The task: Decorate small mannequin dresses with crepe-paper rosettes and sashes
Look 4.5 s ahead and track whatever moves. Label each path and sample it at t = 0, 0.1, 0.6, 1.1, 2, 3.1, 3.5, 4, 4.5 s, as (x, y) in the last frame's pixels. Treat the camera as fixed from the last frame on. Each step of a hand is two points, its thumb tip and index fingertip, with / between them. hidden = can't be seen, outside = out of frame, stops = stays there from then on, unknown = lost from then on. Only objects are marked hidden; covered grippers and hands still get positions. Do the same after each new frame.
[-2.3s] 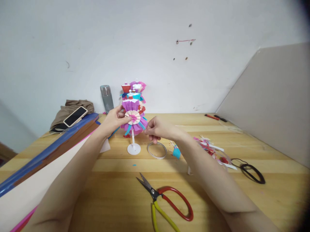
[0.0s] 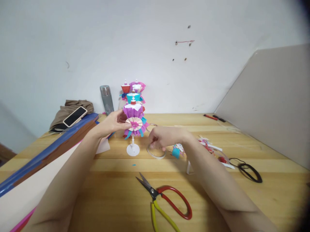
purple dress mannequin with cream rosette: (134, 124) (134, 124) (134, 125) (150, 113) hidden (156, 131) stops
scissors with red and yellow handles: (155, 195) (155, 195) (155, 195) (153, 193) (185, 173) (172, 157) stops
left hand: (134, 126)/(137, 112) (133, 130)/(138, 115) (129, 150)/(134, 145) (145, 141)/(142, 144) unknown
right hand: (152, 147)/(158, 149) (152, 152)/(157, 155) (157, 171)/(163, 173) (167, 195)/(155, 192) (185, 195)/(163, 164) (170, 171)/(176, 162) (169, 169)/(171, 163) (171, 169)/(179, 161) (172, 167)/(181, 162)

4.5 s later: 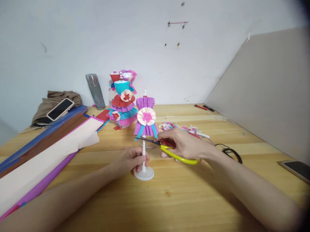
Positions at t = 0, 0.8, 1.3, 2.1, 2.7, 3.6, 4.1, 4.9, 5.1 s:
purple dress mannequin with cream rosette: (146, 121) (146, 121) (145, 120) (130, 110) (134, 112) (143, 117) stops
scissors with red and yellow handles: (160, 144) (161, 144) (161, 148) (159, 162) (156, 147) (154, 146) (154, 146) (155, 148) (155, 150)
left hand: (150, 157)/(147, 162) (150, 157)/(147, 162) (150, 157)/(147, 163) (135, 139)/(136, 140) (144, 144)/(142, 149) (151, 154)/(148, 160) stops
right hand: (160, 155)/(168, 149) (159, 156)/(156, 149) (162, 162)/(164, 153) (168, 170)/(161, 165) (158, 164)/(154, 150) (152, 161)/(158, 152) (151, 161)/(157, 154) (150, 157)/(158, 156) (151, 161)/(160, 157)

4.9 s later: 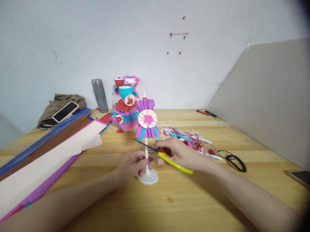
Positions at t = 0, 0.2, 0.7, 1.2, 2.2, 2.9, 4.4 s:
purple dress mannequin with cream rosette: (147, 122) (146, 122) (129, 114) (134, 117) (144, 118) (163, 94) (162, 96)
scissors with red and yellow handles: (157, 151) (157, 154) (159, 178) (148, 174) (142, 172) stops
left hand: (154, 158)/(150, 166) (153, 159)/(149, 166) (138, 141)/(138, 145) (137, 142)/(138, 146) unknown
right hand: (152, 161)/(160, 160) (153, 165)/(162, 162) (167, 184)/(161, 182) (158, 181)/(149, 169) (139, 138)/(145, 144) (158, 107)/(159, 110) (155, 108)/(156, 107)

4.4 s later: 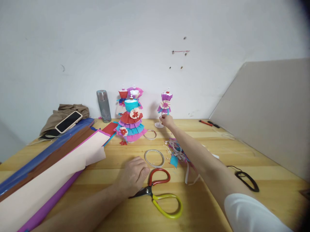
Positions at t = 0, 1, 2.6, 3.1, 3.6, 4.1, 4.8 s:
purple dress mannequin with cream rosette: (165, 106) (155, 103) hidden (157, 98) stops
tiered ruffle dress mannequin with teal bodice: (131, 120) (131, 120) (131, 120) (131, 120) (131, 117) (145, 110) (150, 107)
right hand: (158, 119)/(160, 117) (148, 115)/(149, 114) unknown

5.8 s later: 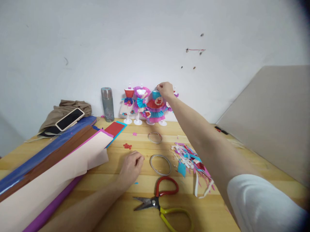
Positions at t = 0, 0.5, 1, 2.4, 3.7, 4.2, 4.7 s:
tiered ruffle dress mannequin with teal bodice: (156, 106) (152, 112) stops
mannequin with red bodice and cream skirt: (129, 100) (129, 100) (124, 99) (144, 120) (130, 94) (125, 100) (125, 101)
left hand: (142, 157)/(140, 165) (143, 157)/(140, 166) (143, 158)/(141, 167) (151, 167)/(146, 177) (153, 170)/(149, 177) (154, 171)/(150, 177) (155, 172)/(151, 176)
right hand: (159, 87)/(157, 89) (144, 80)/(143, 77) (127, 83)/(125, 83) (148, 98)/(143, 99) (130, 75)/(128, 76) (128, 85)/(124, 85) (124, 85)/(123, 86)

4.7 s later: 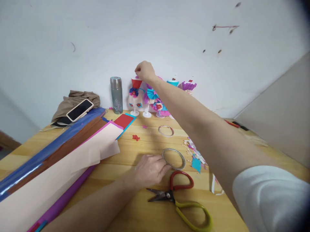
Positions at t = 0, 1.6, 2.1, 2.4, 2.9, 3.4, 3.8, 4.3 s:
mannequin with red bodice and cream skirt: (136, 91) (162, 125) (175, 131) stops
long cream crepe-paper sheet: (67, 165) (67, 165) (67, 165) (50, 178) (69, 178) (72, 186) (52, 187) (58, 203)
long purple crepe-paper sheet: (76, 186) (76, 186) (76, 186) (83, 187) (96, 189) (97, 184) (101, 152) (91, 181)
small cream crepe-paper piece: (110, 150) (110, 150) (110, 150) (110, 150) (119, 164) (130, 180) (114, 154) (158, 185)
left hand: (170, 166)/(165, 170) (174, 180)/(162, 179) (148, 168)/(138, 171) (101, 162)/(93, 156) (96, 157)/(95, 162) (109, 175)/(119, 167) (99, 154)/(100, 155) (140, 183)/(149, 170)
right hand: (135, 73)/(134, 75) (164, 98)/(158, 90) (182, 99)/(175, 88) (204, 114)/(198, 104) (178, 160)/(168, 156) (167, 186)/(158, 187) (168, 193)/(156, 194) (177, 196)/(157, 168)

